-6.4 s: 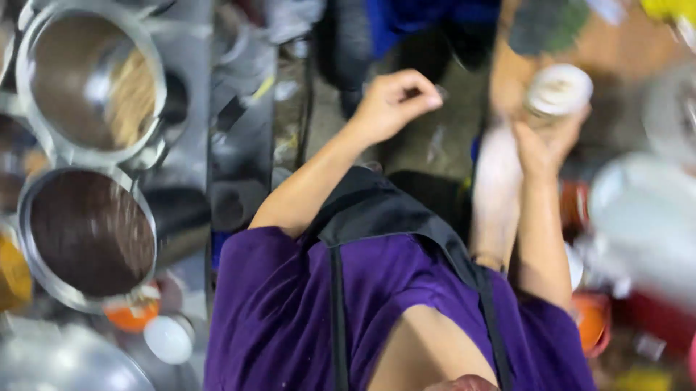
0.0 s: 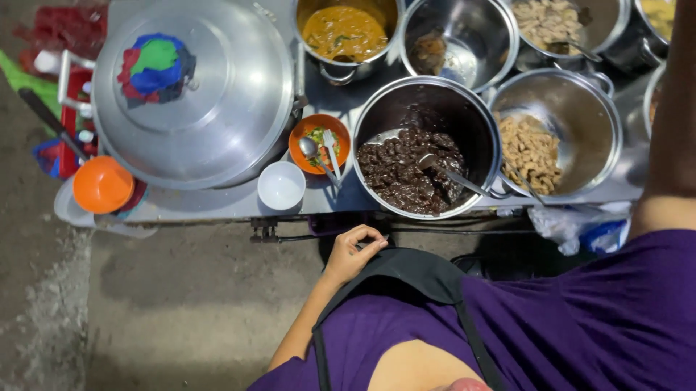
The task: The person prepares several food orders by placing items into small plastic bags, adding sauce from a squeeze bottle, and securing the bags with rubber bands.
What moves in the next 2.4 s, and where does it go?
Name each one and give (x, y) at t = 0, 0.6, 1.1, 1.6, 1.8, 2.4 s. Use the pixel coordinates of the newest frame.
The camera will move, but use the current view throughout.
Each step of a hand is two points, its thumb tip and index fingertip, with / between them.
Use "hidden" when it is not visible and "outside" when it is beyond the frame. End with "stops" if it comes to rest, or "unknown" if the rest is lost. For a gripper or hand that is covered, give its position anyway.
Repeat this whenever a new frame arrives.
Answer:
small clear plastic bag: (386, 238) (476, 260) outside outside outside outside
left hand: (386, 243)/(383, 243) (471, 263)/(477, 269) outside/(500, 389) outside outside outside

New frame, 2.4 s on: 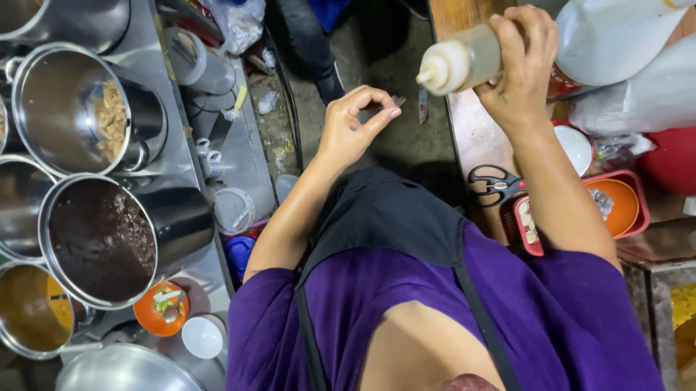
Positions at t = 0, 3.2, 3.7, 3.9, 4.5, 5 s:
small clear plastic bag: (396, 102) (407, 53) (409, 53) (415, 49) (398, 51) (361, 66)
sauce squeeze bottle with white cap: (470, 59) hidden hidden hidden (499, 49) (497, 44)
left hand: (397, 108)/(390, 112) (409, 21)/(420, 15) (407, 22)/(414, 26) (409, 43)/(415, 19) (395, 37)/(395, 26) (363, 55)/(355, 50)

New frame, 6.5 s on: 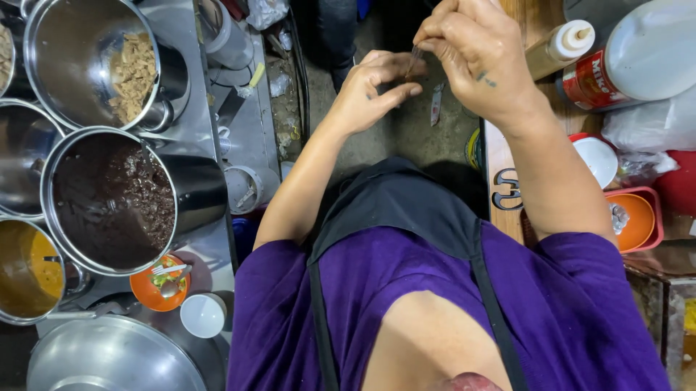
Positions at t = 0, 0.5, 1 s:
small clear plastic bag: (414, 63) (413, 43) (396, 66)
left hand: (418, 88)/(425, 72) (406, 48)/(405, 51) (418, 57)/(414, 32)
right hand: (431, 30)/(421, 41) (449, 15)/(436, 19) (404, 28)/(402, 29)

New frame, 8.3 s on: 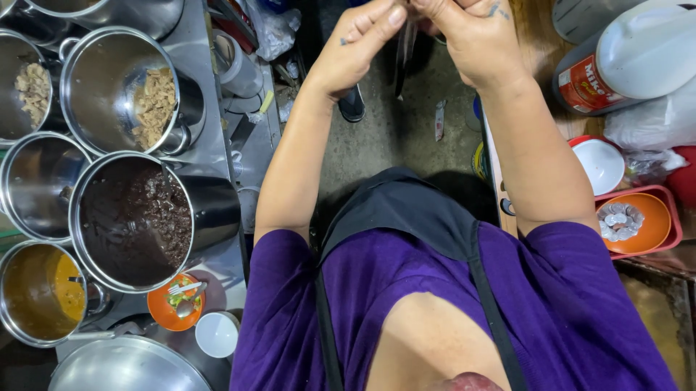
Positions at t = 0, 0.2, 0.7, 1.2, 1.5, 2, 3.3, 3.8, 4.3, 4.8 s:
small clear plastic bag: (405, 52) (401, 50) (419, 46) (423, 60) (400, 49) (404, 37) (394, 49) (391, 58) (377, 94) (420, 101)
left hand: (403, 16)/(426, 14) (404, 19)/(423, 27) (420, 32)/(431, 45) (428, 44)/(439, 60) outside/(413, 3) outside/(404, 0) (371, 0)/(391, 4) (379, 16)/(394, 26) (394, 52)/(400, 66) (418, 100)/(421, 105)
right hand: outside/(418, 4) outside/(415, 7) outside/(422, 5) outside/(432, 5) (422, 25)/outside (414, 58)/(407, 61) (404, 83)/(408, 71) (404, 86)/(393, 97) (405, 34)/(393, 32) (426, 87)/(408, 78)

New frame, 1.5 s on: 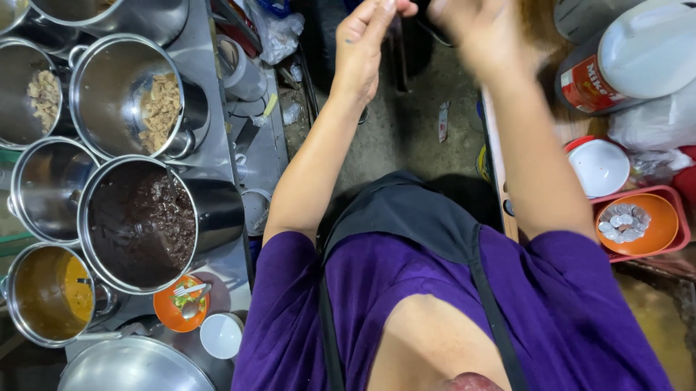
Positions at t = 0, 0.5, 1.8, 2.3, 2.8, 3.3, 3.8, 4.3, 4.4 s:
small clear plastic bag: (398, 52) (401, 41) (392, 53) (388, 61) (376, 97) (419, 104) (403, 115) (395, 100) (399, 97)
left hand: (391, 3)/(410, 7) outside/(400, 5) (367, 6)/(387, 8) (375, 21)/(390, 31) (392, 55)/(399, 69) (417, 103)/(420, 108) (395, 123)/(394, 123) (371, 92)/(374, 84) (375, 83)/(380, 70)
right hand: (419, 29)/(429, 0) (412, 62)/(405, 64) (403, 86)/(406, 75) (403, 89)/(391, 99) (402, 38)/(390, 36) (424, 90)/(407, 81) (409, 106)/(417, 105) (422, 112)/(418, 119) (419, 109)/(417, 117)

